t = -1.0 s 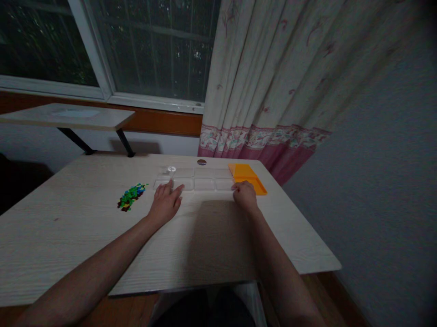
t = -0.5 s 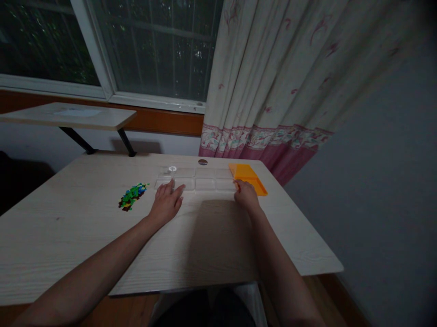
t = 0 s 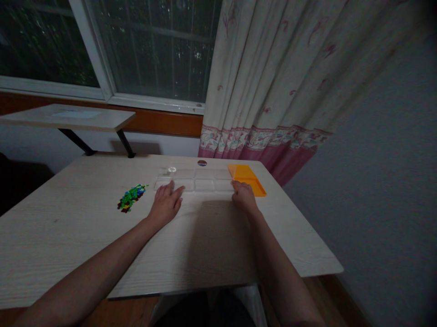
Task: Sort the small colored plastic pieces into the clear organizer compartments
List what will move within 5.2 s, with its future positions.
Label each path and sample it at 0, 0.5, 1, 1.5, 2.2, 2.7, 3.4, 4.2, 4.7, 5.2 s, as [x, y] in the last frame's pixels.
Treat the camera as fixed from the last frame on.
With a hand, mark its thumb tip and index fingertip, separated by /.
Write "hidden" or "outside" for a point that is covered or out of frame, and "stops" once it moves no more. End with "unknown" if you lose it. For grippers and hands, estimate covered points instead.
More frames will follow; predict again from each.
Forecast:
pile of small colored plastic pieces: [131, 197] [131, 197] [131, 197] [133, 195] [137, 196] [137, 204] [163, 214] [198, 211] [196, 213] [191, 210]
small yellow plastic piece: [147, 185] [147, 185] [147, 185] [147, 185] [147, 185] [147, 185] [147, 185] [147, 185] [147, 185] [138, 189]
left hand: [180, 199]/[183, 188] [180, 198]/[182, 187] [179, 197]/[181, 184] [133, 194]/[135, 188] [151, 202]/[152, 184] [148, 211]/[151, 191] [170, 218]/[177, 206] [205, 212]/[207, 210] [202, 205]/[203, 203] [137, 185]/[133, 184]
right hand: [238, 193]/[233, 182] [236, 193]/[233, 186] [234, 195]/[231, 186] [228, 192]/[223, 183] [226, 190]/[219, 183] stops

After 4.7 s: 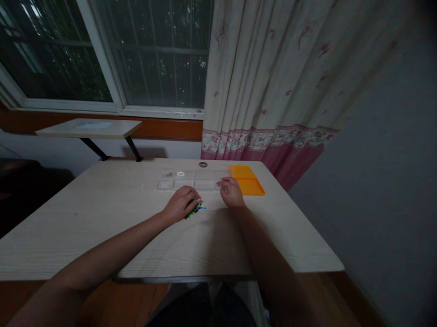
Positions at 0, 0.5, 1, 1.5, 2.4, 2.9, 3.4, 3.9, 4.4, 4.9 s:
small yellow plastic piece: [143, 186] [142, 186] [146, 187] [177, 202] hidden hidden hidden hidden hidden hidden
left hand: [199, 201]/[200, 200] [142, 184]/[139, 184] [147, 187]/[150, 188] [174, 203]/[178, 202] [178, 204]/[179, 203] [181, 204]/[181, 205] [183, 200]/[181, 203] [182, 197]/[180, 202] stops
right hand: [223, 187]/[216, 183] [223, 188]/[217, 184] [224, 188]/[217, 184] [223, 188]/[217, 184] [208, 196]/[201, 195] [203, 201]/[200, 200] [203, 205]/[199, 204] [202, 205]/[200, 205] [201, 203]/[200, 203] [199, 202]/[197, 203]

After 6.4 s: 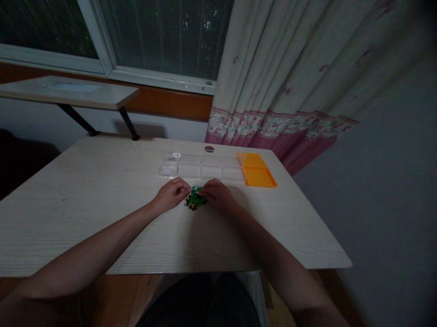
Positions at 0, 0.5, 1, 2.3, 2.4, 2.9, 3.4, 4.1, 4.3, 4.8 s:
small white plastic piece: hidden hidden [195, 188] [195, 188] [196, 189] [196, 187] [195, 187] [201, 186] [207, 183] [210, 182]
right hand: [200, 194]/[198, 194] [198, 194]/[195, 195] [198, 194]/[195, 194] [197, 190]/[196, 190] [197, 189]/[195, 190] [199, 188]/[197, 189] [199, 189]/[195, 189] [203, 187]/[200, 187] [210, 182]/[208, 183] [212, 181]/[211, 182]

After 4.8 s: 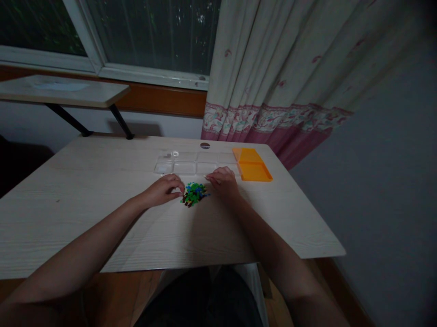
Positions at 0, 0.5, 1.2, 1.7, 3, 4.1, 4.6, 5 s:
left hand: [183, 194]/[184, 193] [185, 186]/[183, 187] [182, 179]/[180, 188] [182, 177]/[178, 189] [184, 191]/[186, 188] [182, 179]/[180, 186] [182, 181]/[178, 191] [185, 182]/[182, 191]
right hand: [207, 177]/[207, 178] [208, 178]/[207, 179] [203, 185]/[199, 186] [202, 185]/[199, 185] [205, 181]/[204, 182] [205, 183]/[204, 184] [205, 184]/[202, 183] [188, 191]/[186, 185]

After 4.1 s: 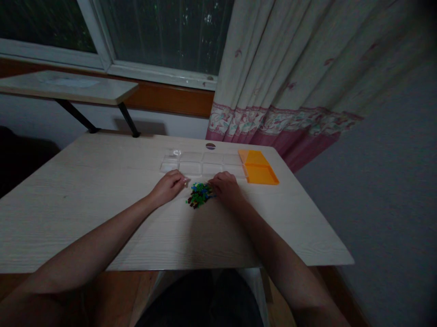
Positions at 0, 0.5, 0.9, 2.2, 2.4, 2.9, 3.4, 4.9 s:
small white plastic piece: hidden hidden hidden hidden hidden hidden [209, 180] [222, 169]
right hand: [211, 184]/[209, 185] [211, 185]/[208, 184] [193, 191]/[192, 185] [214, 181]/[213, 183] [212, 185]/[213, 186] [213, 184]/[212, 185] [213, 184]/[210, 182] [224, 168]/[223, 168]

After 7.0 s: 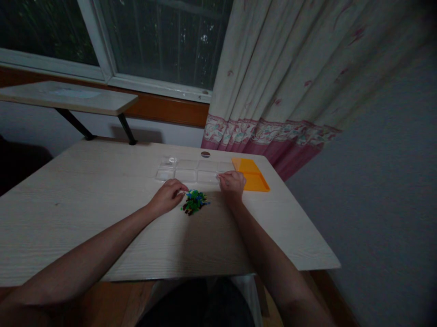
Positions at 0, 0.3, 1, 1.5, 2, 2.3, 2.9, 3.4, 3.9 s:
small white plastic piece: hidden hidden hidden hidden hidden [186, 190] [188, 191] [188, 192] [210, 178]
right hand: [221, 176]/[219, 175] [220, 177]/[218, 176] [218, 178]/[216, 177] [218, 178]/[216, 177] [217, 178]/[216, 177] [217, 177]/[215, 177] [191, 194]/[189, 192] [192, 196]/[187, 194] [213, 178]/[210, 178]

